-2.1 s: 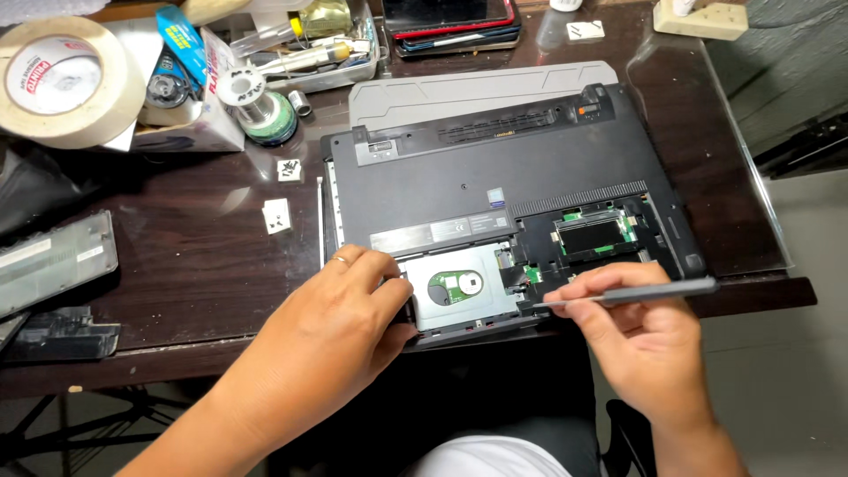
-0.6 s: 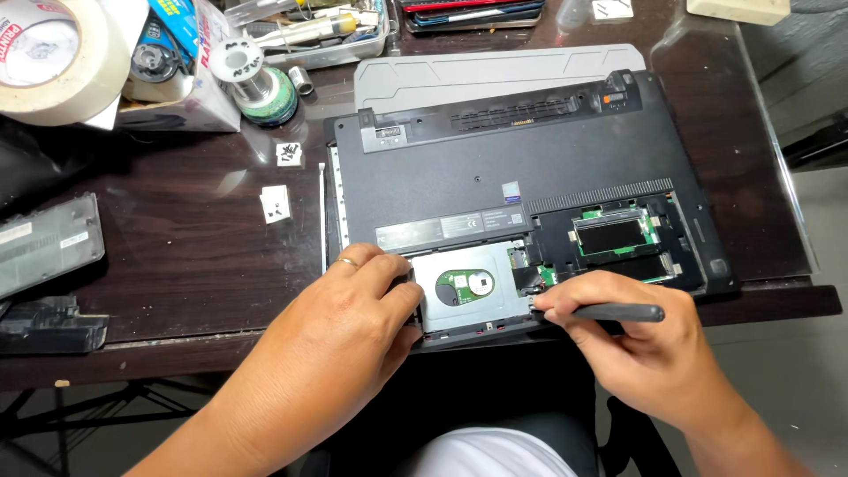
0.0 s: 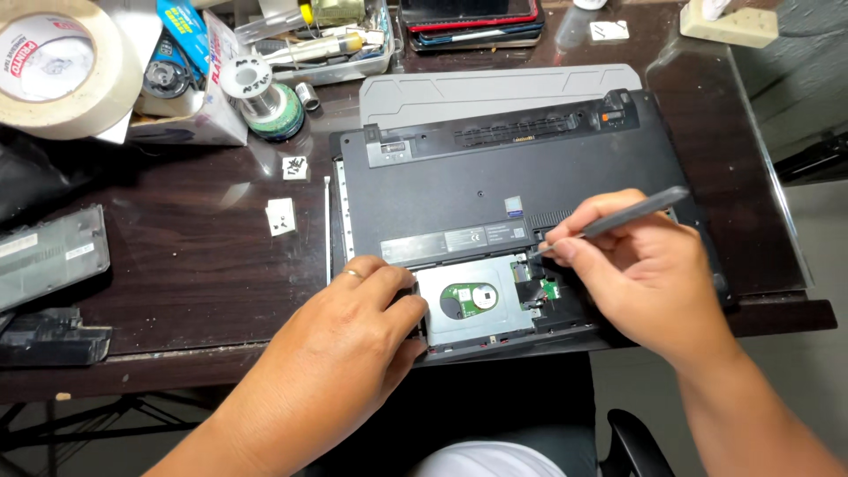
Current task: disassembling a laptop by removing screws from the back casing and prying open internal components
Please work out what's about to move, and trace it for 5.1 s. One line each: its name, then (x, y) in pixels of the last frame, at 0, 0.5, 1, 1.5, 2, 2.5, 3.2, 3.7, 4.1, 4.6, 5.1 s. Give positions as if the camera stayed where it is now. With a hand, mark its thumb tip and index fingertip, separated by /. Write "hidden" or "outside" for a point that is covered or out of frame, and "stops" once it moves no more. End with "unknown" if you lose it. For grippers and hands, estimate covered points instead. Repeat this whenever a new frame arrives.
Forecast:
gray-handled metal pry tool: (620, 217) (593, 218) (595, 230) (598, 234) (608, 229) (550, 259) (474, 259) (439, 284) (458, 255) (582, 286) (601, 363)
left hand: (413, 338)/(406, 334) (415, 338)/(414, 322) (415, 338)/(414, 324) (416, 338)/(418, 316) (380, 315)/(378, 292) (380, 313)/(380, 296) (382, 314)/(376, 297) stops
right hand: (562, 245)/(569, 236) (547, 243)/(550, 235) (544, 250)/(547, 246) (550, 250)/(558, 253) (551, 248)/(562, 241) (493, 275)/(491, 270) (433, 277)/(432, 273) (419, 284)/(414, 295) (424, 275)/(423, 272) (524, 305)/(530, 288) (550, 349)/(560, 348)

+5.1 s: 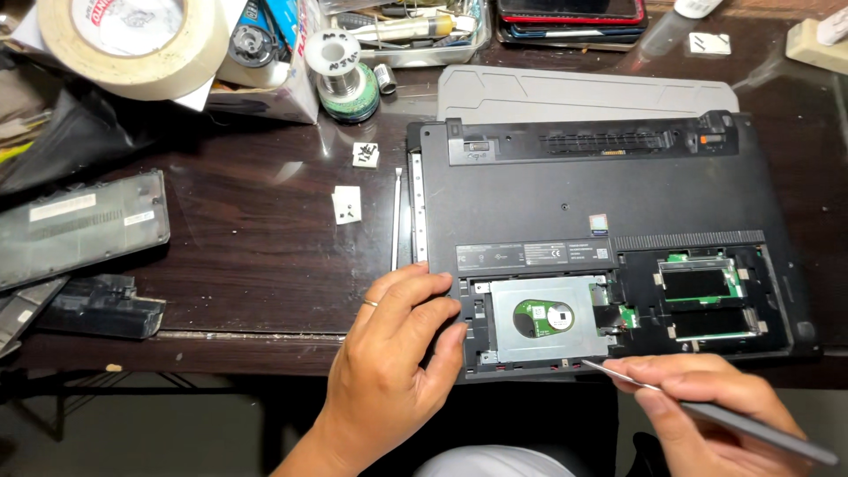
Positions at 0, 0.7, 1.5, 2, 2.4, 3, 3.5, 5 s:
gray-handled metal pry tool: (709, 411) (587, 443) (474, 398) (481, 377) (483, 400) (744, 397) (715, 401) (718, 395)
left hand: (460, 324)/(454, 307) (452, 325)/(447, 310) (450, 328)/(448, 314) (451, 326)/(450, 315) (456, 327)/(455, 317) (472, 348)/(473, 351) (464, 363)/(465, 375) (505, 373)/(498, 346)
right hand: (643, 384)/(660, 387) (545, 424)/(552, 419) (485, 405)/(466, 418) (447, 385)/(439, 380) (465, 456)/(463, 443) (672, 373)/(695, 360) (656, 378)/(668, 354) (654, 358)/(648, 366)

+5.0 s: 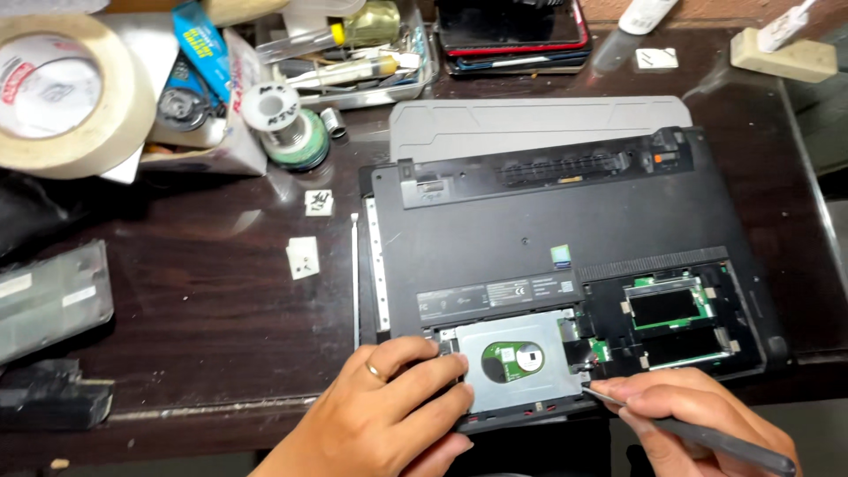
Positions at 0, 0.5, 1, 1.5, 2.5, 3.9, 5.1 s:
gray-handled metal pry tool: (689, 432) (650, 433) (650, 436) (678, 446) (695, 444) (684, 458) (686, 450)
left hand: (470, 430)/(462, 399) (476, 419)/(469, 391) (481, 425)/(469, 392) (481, 428)/(467, 397) (479, 425)/(467, 394) (545, 345)/(536, 357) (550, 371)/(561, 359)
right hand: (625, 394)/(618, 404) (612, 436)/(602, 414) (609, 433)/(605, 410) (627, 414)/(619, 401) (619, 405)/(623, 417) (614, 411)/(625, 420) (621, 407)/(630, 407)

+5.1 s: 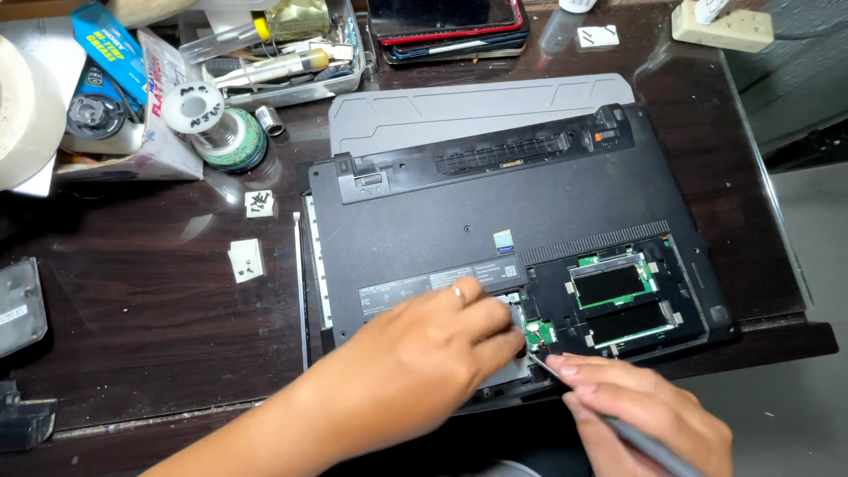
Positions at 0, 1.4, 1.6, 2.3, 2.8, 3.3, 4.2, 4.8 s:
gray-handled metal pry tool: (620, 427) (590, 417) (588, 414) (615, 382) (587, 392) (624, 356) (616, 297) (602, 276)
left hand: (494, 358)/(505, 346) (488, 396)/(498, 347) (530, 404)/(501, 340) (508, 363)/(493, 328) (507, 369)/(494, 324) (502, 357)/(493, 321) (497, 392)/(495, 342) (506, 395)/(497, 351)
right hand: (561, 389)/(568, 389) (539, 388)/(536, 384) (538, 387)/(531, 378) (575, 366)/(573, 369) (554, 370)/(549, 361) (591, 344)/(594, 336) (565, 295)/(565, 291) (557, 287)/(555, 281)

